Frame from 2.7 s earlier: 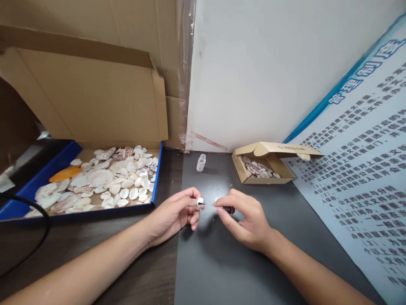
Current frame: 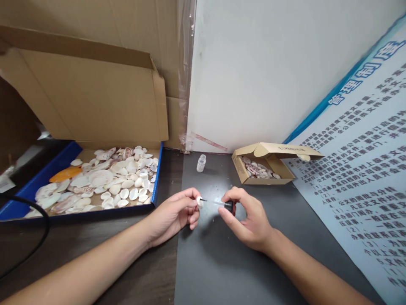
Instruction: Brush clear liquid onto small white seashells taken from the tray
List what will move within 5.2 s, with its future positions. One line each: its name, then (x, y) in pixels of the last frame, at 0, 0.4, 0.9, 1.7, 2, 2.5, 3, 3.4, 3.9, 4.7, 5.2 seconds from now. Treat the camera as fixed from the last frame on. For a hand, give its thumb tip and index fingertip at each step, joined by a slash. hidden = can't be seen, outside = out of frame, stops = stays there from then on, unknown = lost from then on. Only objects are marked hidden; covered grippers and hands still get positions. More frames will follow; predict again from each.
black cap with applicator brush: (226, 205) (225, 207) (224, 207) (230, 205) (231, 206) (227, 210) (230, 208) (226, 211) (229, 210) (227, 212) (225, 214)
right hand: (221, 207)/(222, 205) (219, 209)/(221, 208) (221, 208)/(223, 208) (224, 207)/(227, 210) (225, 207)/(228, 211) (222, 210)/(225, 214) (223, 207)/(228, 213) (221, 210)/(225, 215) stops

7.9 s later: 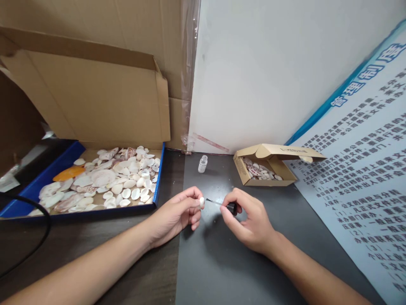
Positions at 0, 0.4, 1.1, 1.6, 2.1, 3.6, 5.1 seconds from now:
black cap with applicator brush: (230, 207) (228, 208) (227, 207) (231, 208) (231, 208) (228, 209) (227, 215)
right hand: (223, 208)/(224, 214) (222, 209)/(222, 213) (222, 208)/(224, 213) (224, 208)/(224, 212) (224, 208)/(226, 215) (223, 210)/(224, 217) (218, 216)/(221, 221)

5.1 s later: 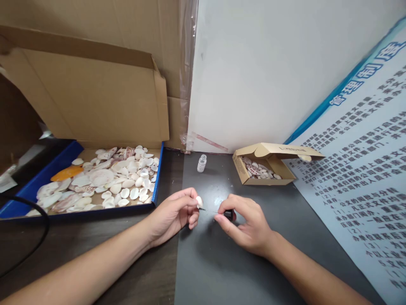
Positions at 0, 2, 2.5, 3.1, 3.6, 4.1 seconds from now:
small white seashell: (199, 202) hidden hidden hidden hidden (143, 204)
black cap with applicator brush: (226, 214) (218, 212) (218, 212) (218, 211) (218, 211) (221, 207)
right hand: (217, 215)/(220, 220) (220, 205)/(218, 217) (220, 205)/(216, 217) (219, 204)/(214, 215) (219, 204)/(213, 212) (217, 206)/(215, 211)

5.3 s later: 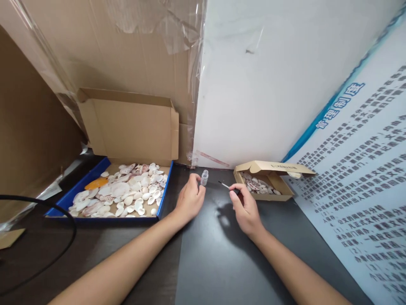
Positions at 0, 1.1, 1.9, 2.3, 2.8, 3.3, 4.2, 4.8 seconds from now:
black cap with applicator brush: (233, 190) (225, 195) (233, 199) (233, 202) (236, 203) (233, 202) (233, 203) (230, 209)
small clear bottle: (204, 178) (216, 203) (209, 202) (211, 207) (213, 212) (217, 218) (217, 212) (216, 212)
left hand: (201, 188)/(203, 183) (221, 208)/(211, 207) (214, 208)/(207, 211) (215, 213)/(208, 213) (217, 219)/(209, 218) (221, 229)/(212, 226) (221, 222)/(211, 222) (216, 218)/(212, 218)
right hand: (232, 191)/(229, 191) (222, 199)/(220, 195) (234, 195)/(231, 199) (234, 198)/(231, 204) (234, 202)/(229, 202) (230, 205)/(229, 197) (228, 201)/(229, 200) (230, 198)/(233, 213)

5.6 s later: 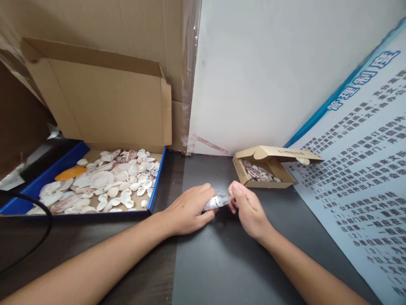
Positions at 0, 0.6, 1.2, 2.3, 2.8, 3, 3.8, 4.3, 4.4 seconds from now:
black cap with applicator brush: (232, 197) (231, 197) (230, 195) (230, 183) (235, 180) (236, 181) (237, 183) (233, 183) (233, 183)
right hand: (233, 183)/(234, 202) (233, 182)/(233, 200) (230, 183)/(232, 196) (234, 183)/(229, 177) (239, 179)/(232, 174) (239, 179)/(233, 173) (237, 183)/(232, 177) (234, 183)/(229, 179) (234, 183)/(229, 179)

